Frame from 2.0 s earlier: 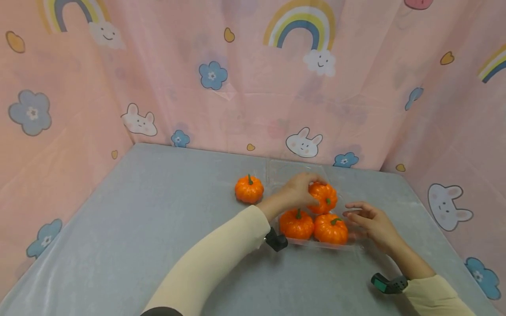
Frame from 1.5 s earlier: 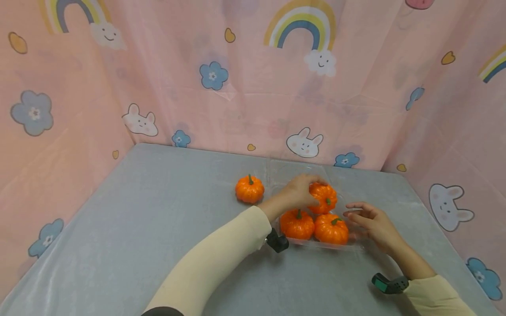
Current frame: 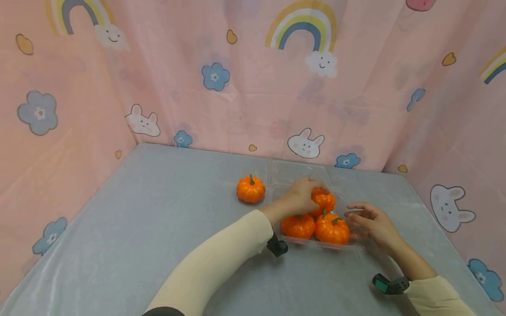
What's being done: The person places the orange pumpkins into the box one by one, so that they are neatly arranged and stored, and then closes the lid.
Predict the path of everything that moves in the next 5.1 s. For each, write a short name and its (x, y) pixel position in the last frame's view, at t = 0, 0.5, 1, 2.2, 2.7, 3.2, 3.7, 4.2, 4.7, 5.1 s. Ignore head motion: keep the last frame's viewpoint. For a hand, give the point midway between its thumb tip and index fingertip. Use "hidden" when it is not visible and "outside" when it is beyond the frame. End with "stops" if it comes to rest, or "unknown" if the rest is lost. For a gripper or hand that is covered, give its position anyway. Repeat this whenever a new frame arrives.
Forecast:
small orange pumpkin: (251, 190) (251, 190) (251, 190) (251, 190) (252, 191) (252, 190) (252, 191) (252, 182) (262, 178) (274, 180)
left hand: (330, 200) (329, 194) (309, 183) (264, 174) (258, 180) (255, 181) (255, 182) (255, 175) (265, 173) (276, 175)

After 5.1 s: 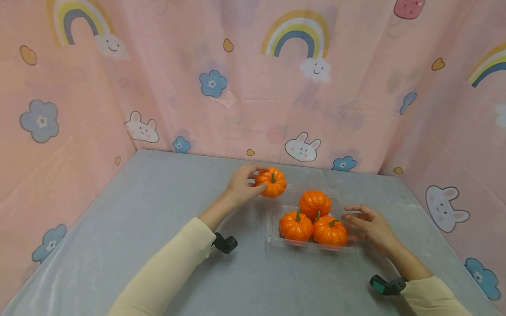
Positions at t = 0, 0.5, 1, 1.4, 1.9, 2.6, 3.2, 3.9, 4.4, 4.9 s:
small orange pumpkin: (271, 183) (282, 187) (286, 192) (287, 194) stops
left hand: (274, 178) (285, 184) (291, 190) (293, 193) (293, 197) (286, 185) (273, 177) (276, 181) stops

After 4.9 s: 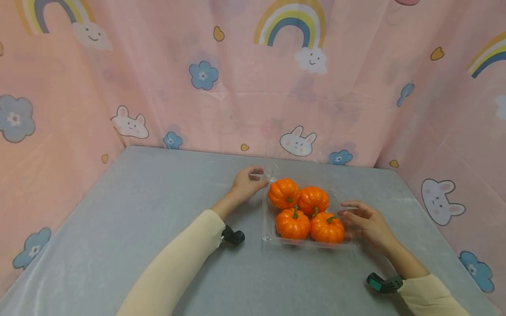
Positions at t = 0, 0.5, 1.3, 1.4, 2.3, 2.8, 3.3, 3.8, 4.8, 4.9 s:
clear plastic clamshell box: (305, 205) (305, 201) (305, 200) (305, 200) (307, 202) (310, 209) (310, 212) (310, 213) stops
left hand: (272, 175) (272, 177) (273, 180) (273, 180) (274, 184) (274, 194) (272, 192) (273, 195) (274, 221) (274, 221)
right hand: (347, 209) (346, 208) (347, 208) (347, 208) (349, 207) (357, 205) (363, 203) (364, 213) (360, 229) (360, 229)

